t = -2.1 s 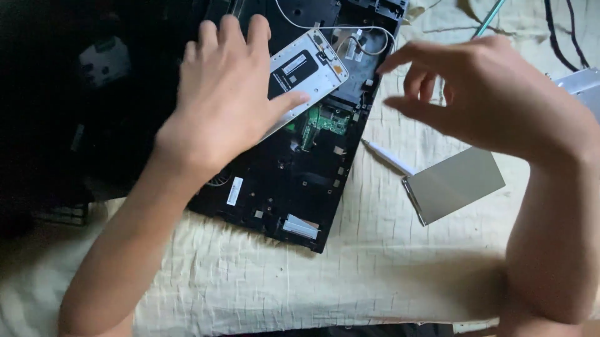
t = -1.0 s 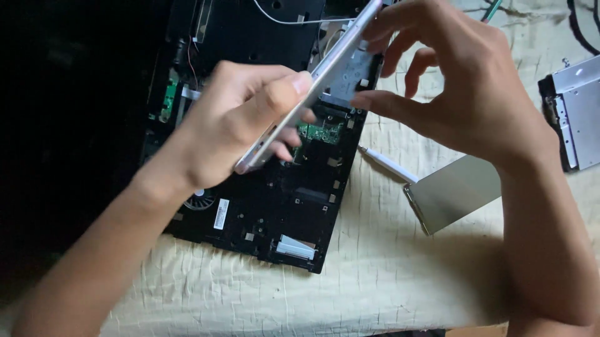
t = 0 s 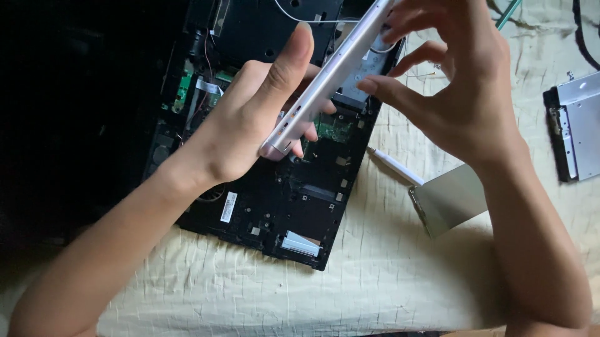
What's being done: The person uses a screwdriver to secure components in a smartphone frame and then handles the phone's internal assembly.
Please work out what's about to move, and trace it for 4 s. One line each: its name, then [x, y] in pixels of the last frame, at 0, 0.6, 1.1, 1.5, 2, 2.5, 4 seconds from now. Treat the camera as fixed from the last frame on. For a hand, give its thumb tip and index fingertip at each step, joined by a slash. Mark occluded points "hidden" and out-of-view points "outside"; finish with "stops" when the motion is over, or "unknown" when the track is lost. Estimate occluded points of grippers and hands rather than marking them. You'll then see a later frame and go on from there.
Samsung smartphone body: [328, 77] [339, 74] [351, 105] [350, 105] [344, 100] [325, 91] [313, 92]
pink phone back cover: [333, 81] [341, 76] [350, 105] [351, 106] [346, 101] [326, 92] [314, 94]
left hand: [285, 57]/[342, 79] [340, 115]/[350, 90] [321, 118]/[299, 172] [365, 157]/[340, 35] [351, 147]/[329, 39] [346, 138]/[325, 13] [328, 139]/[324, 29]
right hand: [361, 88]/[402, 7] [354, 87]/[392, 14] [463, 59]/[443, 73] [416, 65]/[398, 86] [405, 67]/[388, 84] [400, 67]/[383, 79] [361, 83]/[354, 18]

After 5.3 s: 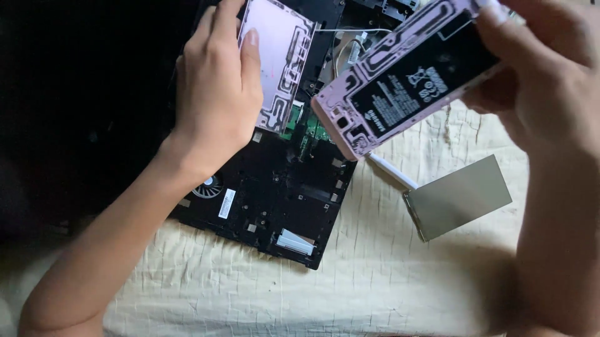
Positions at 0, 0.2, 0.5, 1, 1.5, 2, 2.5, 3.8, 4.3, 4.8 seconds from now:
Samsung smartphone body: [408, 80] [389, 78] [370, 78] [378, 62] [385, 64] [387, 58] [386, 50] outside [416, 41] [308, 47]
pink phone back cover: [274, 61] [274, 36] [280, 38] [256, 39] stops
pink plastic inner frame piece: [347, 114] [325, 113] [306, 115] [301, 92] [305, 95] [300, 84] [292, 78] [323, 181] [292, 166] [292, 166]
left hand: [248, 36]/outside [263, 45]/outside [273, 51]/outside [355, 141]/[317, 21] [342, 129]/[315, 18] [364, 119]/outside [368, 130]/outside [338, 177]/[346, 99] [332, 162]/[299, 80] [265, 47]/[296, 20]
right hand: [496, 15]/outside [466, 18]/outside [443, 32]/outside [467, 15]/outside [474, 12]/outside [487, 10]/outside [488, 16]/outside outside [529, 11]/outside [381, 95]/[414, 15]

